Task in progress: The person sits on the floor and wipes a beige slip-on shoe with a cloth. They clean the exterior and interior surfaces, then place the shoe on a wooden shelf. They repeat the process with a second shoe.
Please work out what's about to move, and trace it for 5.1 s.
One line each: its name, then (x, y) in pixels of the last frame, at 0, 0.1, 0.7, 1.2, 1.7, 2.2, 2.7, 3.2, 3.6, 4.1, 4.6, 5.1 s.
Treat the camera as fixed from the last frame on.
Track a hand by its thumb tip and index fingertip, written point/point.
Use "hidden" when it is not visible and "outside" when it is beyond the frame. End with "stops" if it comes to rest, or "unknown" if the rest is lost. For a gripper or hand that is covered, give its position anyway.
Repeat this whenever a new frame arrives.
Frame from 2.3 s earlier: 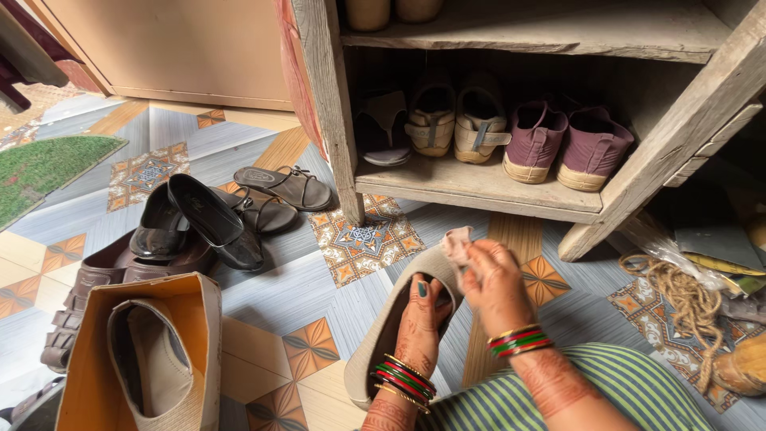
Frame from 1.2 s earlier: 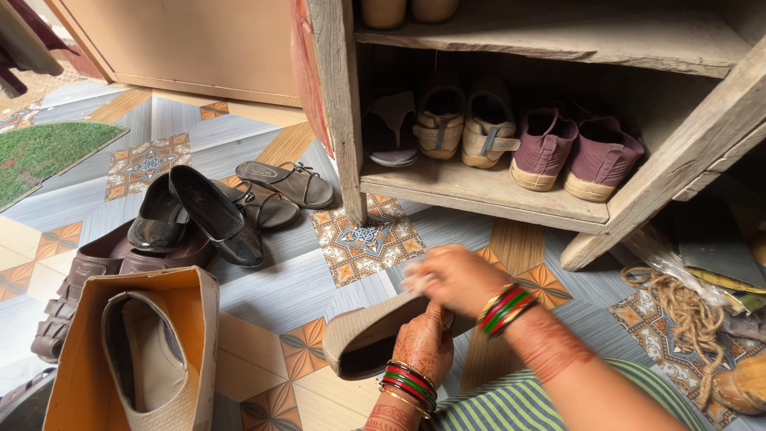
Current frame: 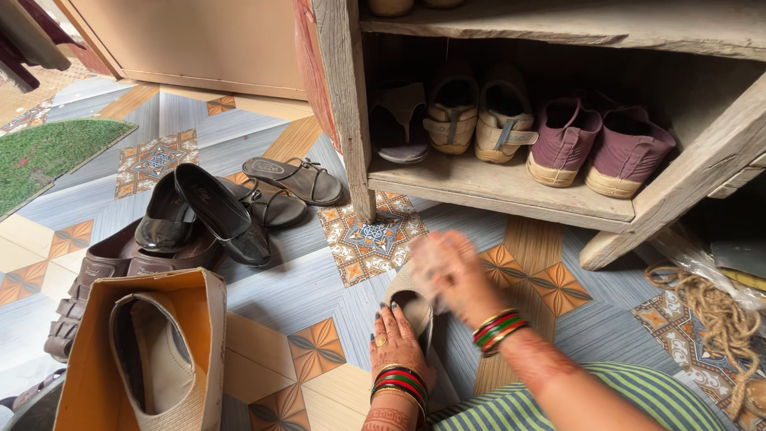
beige slip-on shoe: (416, 321) (417, 328) (425, 335) (416, 325) (414, 324) (409, 309) (417, 307) (416, 297) (416, 299) (418, 306) (446, 327) (462, 317)
pale pink cloth: (426, 266) (408, 281) (425, 308) (405, 323) (437, 298) (432, 280) (425, 331) (409, 287) (418, 324) (447, 276) (454, 294) (413, 309)
left hand: (426, 363)/(389, 300) (421, 365)/(387, 303) (399, 340)/(386, 327) (407, 344)/(388, 300) (404, 346)/(385, 292) (396, 332)/(383, 284) (401, 328)/(373, 285) (400, 318)/(385, 291) (396, 323)/(378, 293) (400, 302)/(364, 284) (402, 366)/(376, 293) (404, 361)/(382, 303)
right hand: (434, 275)/(437, 239) (423, 308)/(402, 279) (433, 313)/(431, 288) (412, 311)/(405, 298) (412, 321)/(402, 298) (404, 295)/(396, 282) (444, 343)/(432, 346) (421, 318)/(403, 304) (446, 345)/(446, 347) (471, 280)/(457, 273) (482, 279)/(472, 280) (436, 326)/(434, 320)

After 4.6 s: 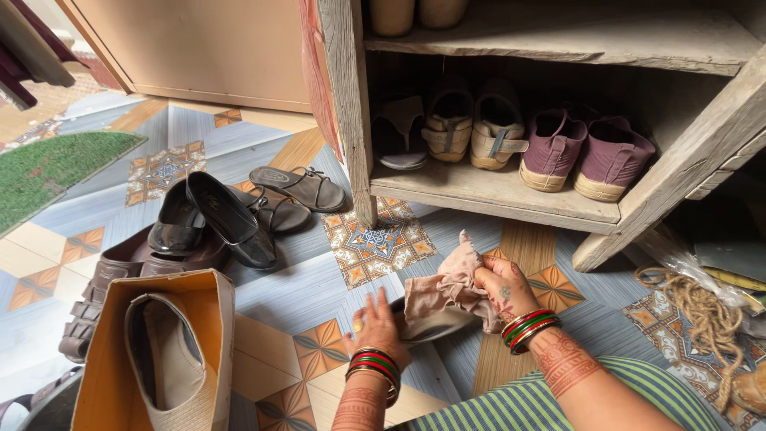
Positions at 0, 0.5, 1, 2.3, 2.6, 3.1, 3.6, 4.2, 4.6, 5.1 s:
beige slip-on shoe: (443, 321) (458, 311) (455, 315) (450, 310) (446, 307) (450, 314) (454, 306) (452, 304) (447, 310) (455, 306)
pale pink cloth: (450, 289) (412, 306) (397, 312) (448, 304) (452, 297) (429, 316) (426, 288) (429, 311) (430, 302) (414, 301)
left hand: (402, 358)/(377, 290) (404, 353)/(383, 299) (391, 339)/(381, 293) (389, 330)/(381, 300) (387, 328)/(383, 305) (388, 330)/(383, 303) (413, 346)/(387, 288) (404, 339)/(387, 287) (408, 344)/(380, 290) (414, 346)/(386, 288)
right hand: (475, 274)/(467, 275) (434, 321)/(432, 316) (413, 332)/(387, 327) (454, 322)/(457, 316) (447, 316)/(453, 309) (439, 325)/(448, 317) (431, 316)/(439, 298) (424, 338)/(408, 338) (449, 290)/(443, 283) (423, 333)/(411, 325)

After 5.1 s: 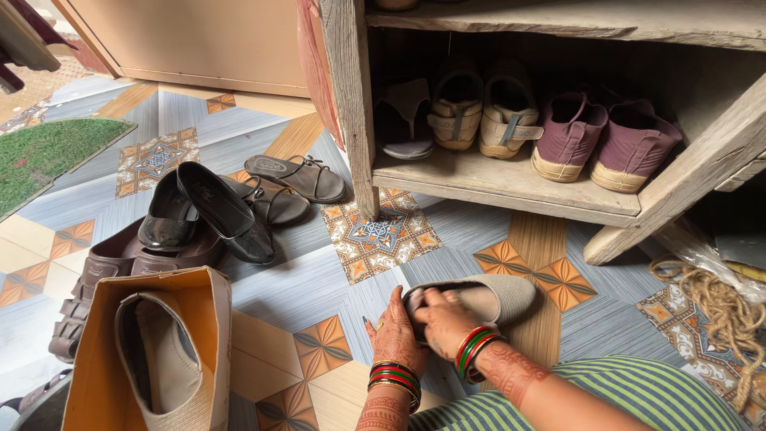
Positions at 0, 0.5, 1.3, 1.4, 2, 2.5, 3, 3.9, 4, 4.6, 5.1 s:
beige slip-on shoe: (469, 305) (469, 302) (447, 292) (447, 289) (452, 296) (435, 310) (432, 332) (432, 339) (429, 344) (410, 325) (439, 332)
pale pink cloth: (425, 299) (420, 309) (478, 283) (497, 290) (450, 284) (477, 255) (448, 293) (442, 313) (433, 320) (414, 309) (477, 286)
left hand: (426, 347)/(395, 286) (409, 337)/(392, 286) (412, 324)/(386, 287) (415, 328)/(393, 285) (435, 307)/(428, 302) (416, 317)/(415, 311) (418, 322)/(422, 306) (418, 329)/(422, 323) (412, 334)/(413, 313) (392, 313)/(397, 308) (421, 333)/(427, 320)
right hand: (435, 333)/(422, 324) (433, 319)/(438, 318) (489, 284)/(489, 261) (501, 268)/(503, 254) (467, 287)/(440, 274) (510, 283)/(489, 258) (474, 319)/(452, 285) (471, 340)/(449, 304) (458, 360)/(437, 316) (436, 349)/(419, 314) (492, 270)/(486, 257)

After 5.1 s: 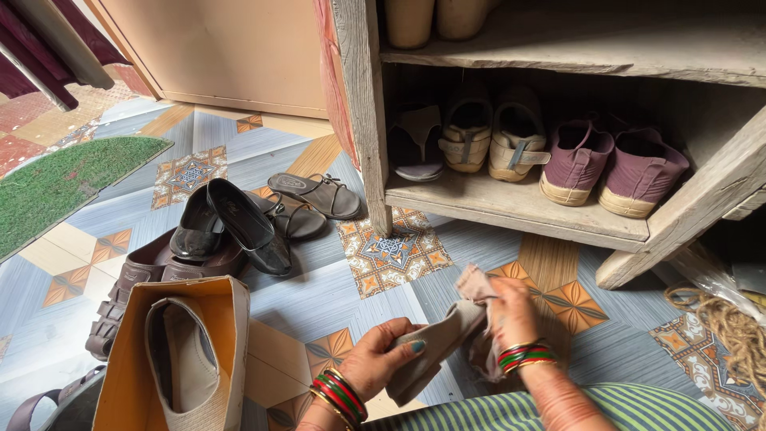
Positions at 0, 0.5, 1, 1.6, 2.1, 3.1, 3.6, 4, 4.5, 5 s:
beige slip-on shoe: (436, 347) (432, 338) (438, 327) (435, 324) (431, 325) (441, 319) (459, 318) (446, 319) (457, 314) (449, 320)
pale pink cloth: (479, 305) (449, 295) (490, 264) (527, 236) (462, 327) (434, 375) (438, 335) (444, 321) (443, 334) (426, 353)
left hand: (418, 347)/(424, 334) (391, 381)/(397, 354) (389, 380)/(394, 336) (383, 368)/(389, 338) (383, 366)/(391, 340) (393, 366)/(396, 335) (424, 332)/(424, 297) (471, 358)/(463, 313) (450, 354)/(437, 322) (403, 380)/(419, 352)
right hand: (494, 290)/(488, 277) (478, 310)/(469, 290) (503, 292)/(510, 248) (507, 266)/(521, 240) (482, 332)/(458, 311) (469, 363)/(442, 343) (483, 306)/(464, 299) (492, 348)/(468, 313) (493, 342)/(476, 312) (495, 345)/(477, 309)

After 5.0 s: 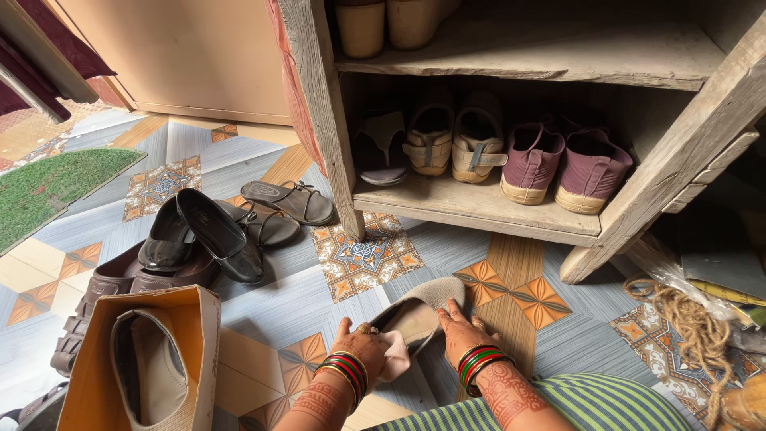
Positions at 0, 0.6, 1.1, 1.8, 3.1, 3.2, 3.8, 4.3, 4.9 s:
beige slip-on shoe: (413, 321) (415, 323) (421, 329) (433, 263) (493, 4) (488, 27) stops
beige slip-on shoe: (150, 371) (150, 371) (150, 371) (150, 371) (150, 371) (150, 371) (150, 371) (150, 371) (126, 379)
pale pink cloth: (390, 354) (332, 297) (356, 341) (358, 290) (382, 257) (380, 258) (324, 257) (329, 318) (331, 335)
left hand: (367, 381)/(384, 353) (349, 314)/(341, 300) (352, 340)/(349, 320) (340, 282)/(335, 262) (366, 249)/(365, 233) (365, 250)/(363, 233) (307, 255)/(300, 231) (340, 313)/(335, 287) (204, 296)/(173, 307)
right hand: (456, 343)/(440, 309) (398, 362)/(389, 332) (388, 399)/(394, 374) (461, 278)/(446, 237) (466, 60)/(480, 33) (465, 72)/(477, 35) (377, 253)/(380, 229) (336, 314)/(335, 296) (351, 322)/(347, 311)

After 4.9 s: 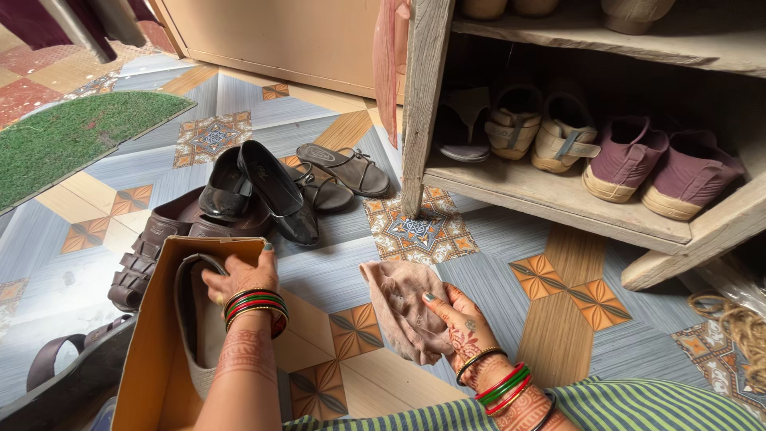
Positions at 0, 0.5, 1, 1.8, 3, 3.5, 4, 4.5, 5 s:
beige slip-on shoe: (206, 323) (181, 307) (278, 217) (408, 310) (534, 298) (571, 295) (602, 343) (567, 326) (529, 300)
pale pink cloth: (407, 308) (412, 310) (440, 295) (501, 285) (492, 224) (639, 195) (614, 256) (546, 243) (515, 227)
left hand: (269, 252)/(235, 259) (235, 253)/(208, 271) (314, 222)/(324, 197) (463, 300)/(447, 262) (484, 232)/(468, 216) (679, 262)/(597, 198) (579, 294)/(640, 288) (524, 266)/(522, 233) (485, 234)/(504, 217)
right hand: (431, 297)/(423, 285) (436, 297)/(430, 286) (465, 286)/(459, 276) (534, 278)/(519, 263) (549, 284)/(547, 276) (605, 278)/(598, 285) (632, 317)/(622, 301) (607, 310)/(584, 302) (564, 281)/(543, 268)

